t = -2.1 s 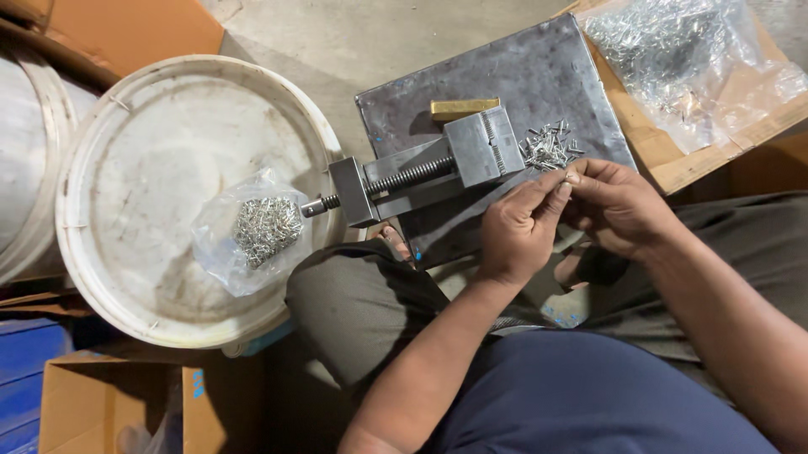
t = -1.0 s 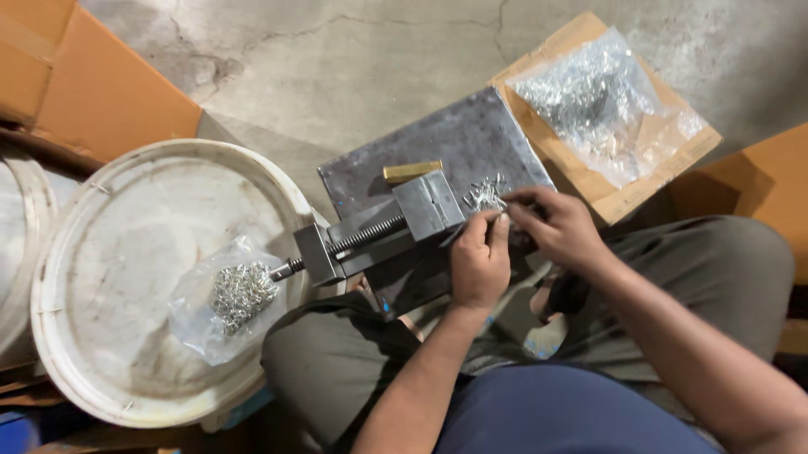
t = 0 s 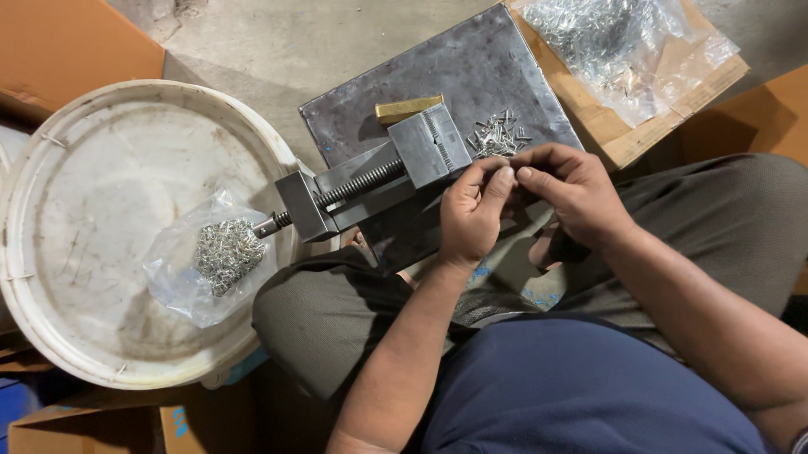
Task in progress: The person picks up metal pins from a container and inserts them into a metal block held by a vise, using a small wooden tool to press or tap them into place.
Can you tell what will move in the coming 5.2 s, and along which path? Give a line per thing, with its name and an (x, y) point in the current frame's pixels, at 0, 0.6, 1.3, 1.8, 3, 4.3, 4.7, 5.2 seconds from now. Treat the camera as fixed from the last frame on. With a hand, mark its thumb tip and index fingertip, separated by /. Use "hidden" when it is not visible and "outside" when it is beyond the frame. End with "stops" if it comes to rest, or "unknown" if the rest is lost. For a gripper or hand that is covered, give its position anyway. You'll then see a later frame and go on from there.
small metal pin: (511, 165) (511, 171) (522, 166) (503, 173) (472, 164) (467, 159) (515, 175) (513, 169)
left hand: (507, 171)/(513, 166) (506, 174)/(511, 162) (515, 173)/(517, 173) (485, 184)/(423, 113) (476, 174)/(423, 71) (483, 173)/(430, 71) (480, 171)/(427, 70) (473, 178)/(423, 74)
right hand: (525, 172)/(515, 163) (519, 179)/(523, 169) (532, 168)/(526, 160) (513, 171)/(519, 161) (478, 163)/(481, 150) (479, 169)/(474, 152) (546, 164)/(547, 153) (515, 226)/(515, 200)

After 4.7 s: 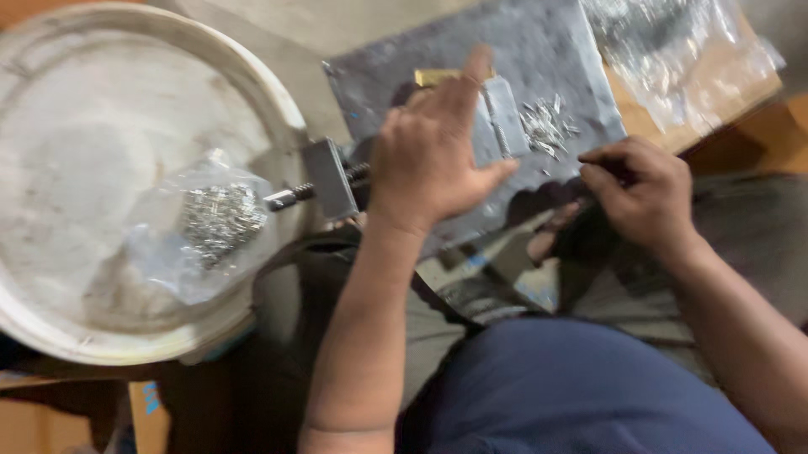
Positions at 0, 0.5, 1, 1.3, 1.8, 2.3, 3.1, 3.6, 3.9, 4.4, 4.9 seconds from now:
steel screw vise: (414, 153) (406, 156) (414, 152) (414, 151) (415, 150) (419, 150) (420, 150) (420, 149) (438, 153) (399, 149) (409, 150)
small metal pin: (545, 172) (546, 165) (540, 200) (542, 180) (520, 151) (511, 149) (513, 147) hidden hidden hidden hidden
left hand: (513, 165)/(481, 41) (505, 171)/(478, 45) (508, 167)/(482, 46) (510, 166)/(484, 43) (494, 146)/(487, 40) (466, 114)/(489, 37) (473, 126)/(489, 42) (516, 164)/(490, 40) (455, 196)/(388, 141) (266, 168)/(278, 165) (277, 158)/(277, 148)
right hand: (581, 163)/(584, 152) (540, 227)/(545, 200) (559, 225)/(546, 212) (552, 194)/(552, 179) (531, 150)/(542, 128) (520, 152)/(534, 133) (521, 154)/(524, 134) (559, 214)/(563, 196) (576, 216)/(580, 198) (507, 183)/(518, 121) (493, 125)/(508, 86)

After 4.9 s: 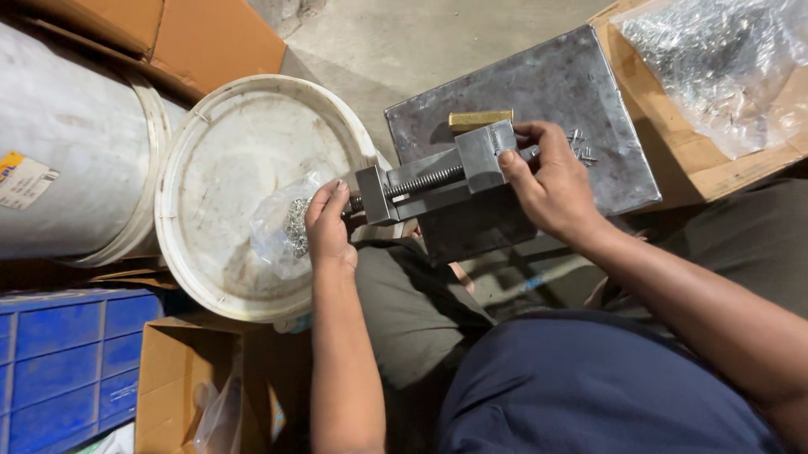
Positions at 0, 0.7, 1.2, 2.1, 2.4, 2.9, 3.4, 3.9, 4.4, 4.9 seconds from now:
steel screw vise: (439, 177) (450, 178) (454, 178) (448, 177) (446, 177) (446, 176) (442, 182) (447, 181) (455, 180) (457, 176)
brass hexagonal bar: (481, 120) (481, 120) (481, 120) (481, 120) (481, 120) (463, 120) (530, 88) (547, 75) (525, 110) (540, 96)
left hand: (343, 181)/(345, 174) (360, 182)/(369, 186) (358, 188)/(355, 211) (351, 173)/(353, 199) (351, 173)/(345, 190) (507, 201)/(461, 123) (500, 201)/(474, 135) (500, 202)/(477, 136) (497, 203)/(485, 136) (504, 198)/(490, 133)
right hand: (505, 158)/(524, 125) (507, 110)/(517, 115) (509, 114)/(523, 116) (501, 110)/(512, 112) (503, 92)/(508, 91) (454, 130)/(461, 108) (538, 45)/(516, 69) (547, 61)/(553, 48) (518, 127)/(525, 81) (524, 118)/(535, 76)

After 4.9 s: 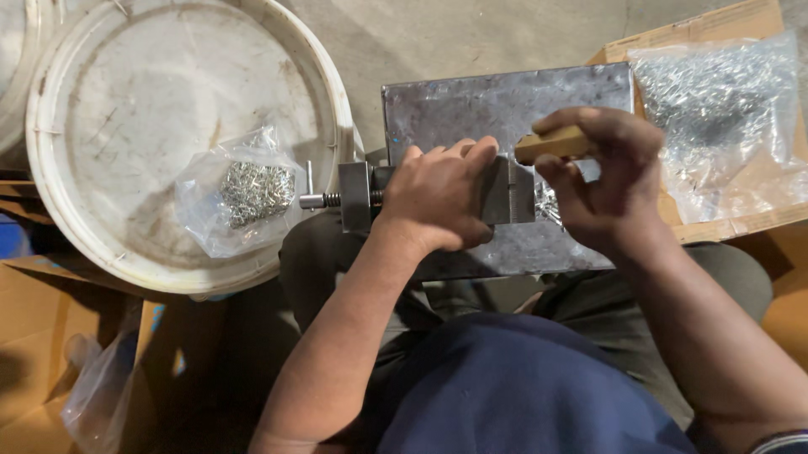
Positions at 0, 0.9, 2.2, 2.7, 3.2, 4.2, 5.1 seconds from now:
brass hexagonal bar: (555, 144) (538, 172) (642, 176) (574, 213) (565, 207) (532, 219) (539, 172)
left hand: (481, 231)/(485, 157) (480, 228)/(481, 163) (478, 232)/(475, 158) (479, 235)/(472, 160) (474, 234)/(469, 160) (486, 228)/(481, 154) (479, 231)/(480, 164)
right hand: (530, 160)/(561, 125) (522, 190)/(542, 157) (647, 183)/(668, 153) (600, 198)/(570, 190) (595, 192)/(567, 184) (516, 227)/(542, 202) (527, 191)/(550, 150)

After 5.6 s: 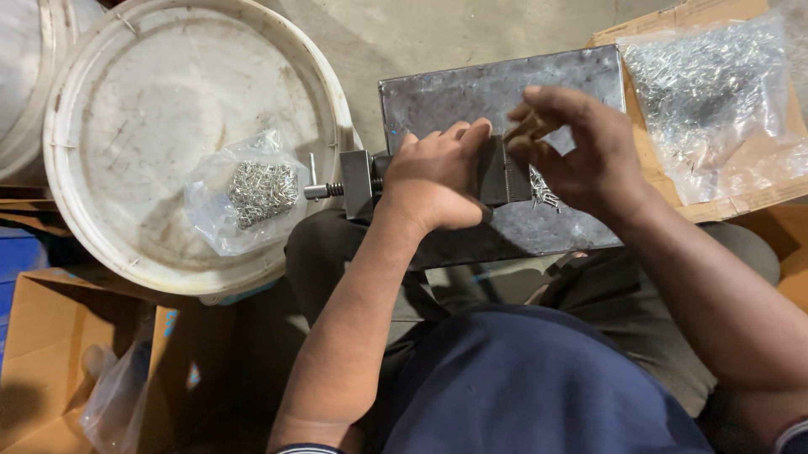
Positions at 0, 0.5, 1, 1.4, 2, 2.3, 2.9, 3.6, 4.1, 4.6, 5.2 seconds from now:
steel screw vise: (437, 177) (432, 172) (429, 177) (431, 178) (418, 175) (417, 174) (413, 171) (413, 168) (415, 173) stops
brass hexagonal bar: (533, 129) (529, 95) (481, 100) (499, 115) stops
left hand: (471, 205)/(481, 132) (470, 204)/(472, 125) (339, 150)/(308, 121) (215, 123)/(254, 107) (230, 96)/(283, 96) (244, 106)/(295, 102) (255, 104)/(284, 133) (299, 156)/(269, 138) (309, 141)/(294, 122) (341, 199)/(354, 199) (451, 180)/(473, 189)
right hand: (516, 150)/(536, 96) (503, 116)/(524, 52) (455, 119)/(437, 75) (413, 198)/(431, 115) (408, 178)/(437, 130) (410, 178)/(436, 132) (409, 176)/(432, 129) (402, 175)/(428, 133) (399, 175)/(429, 138) (398, 183)/(426, 128) (445, 198)/(456, 128)

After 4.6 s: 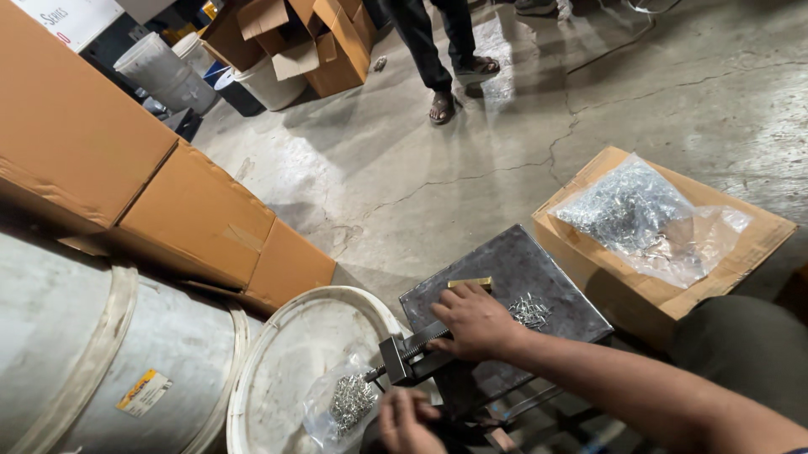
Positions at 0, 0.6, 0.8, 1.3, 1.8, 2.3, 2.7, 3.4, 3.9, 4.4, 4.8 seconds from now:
small batch of metal pins: hidden hidden hidden (518, 360) (526, 355) (518, 362) (514, 371) (341, 409) hidden hidden hidden
left hand: (392, 373)/(403, 372) (472, 338)/(486, 338) (469, 346)/(485, 340) (505, 356)/(512, 346) (507, 355)/(525, 348) (509, 349)/(515, 348) (507, 360)/(516, 360) (335, 387)/(343, 391) (328, 376)/(330, 380) (365, 406)/(364, 407) (419, 403)/(415, 399)
right hand: (427, 350)/(435, 310) (468, 351)/(453, 302) (482, 351)/(470, 316) (498, 372)/(486, 328) (565, 383)/(551, 354) (574, 352)/(568, 343) (571, 357)/(566, 344) (561, 339)/(562, 334) (559, 342)/(560, 336) (529, 336)/(525, 326) (536, 350)/(522, 337)

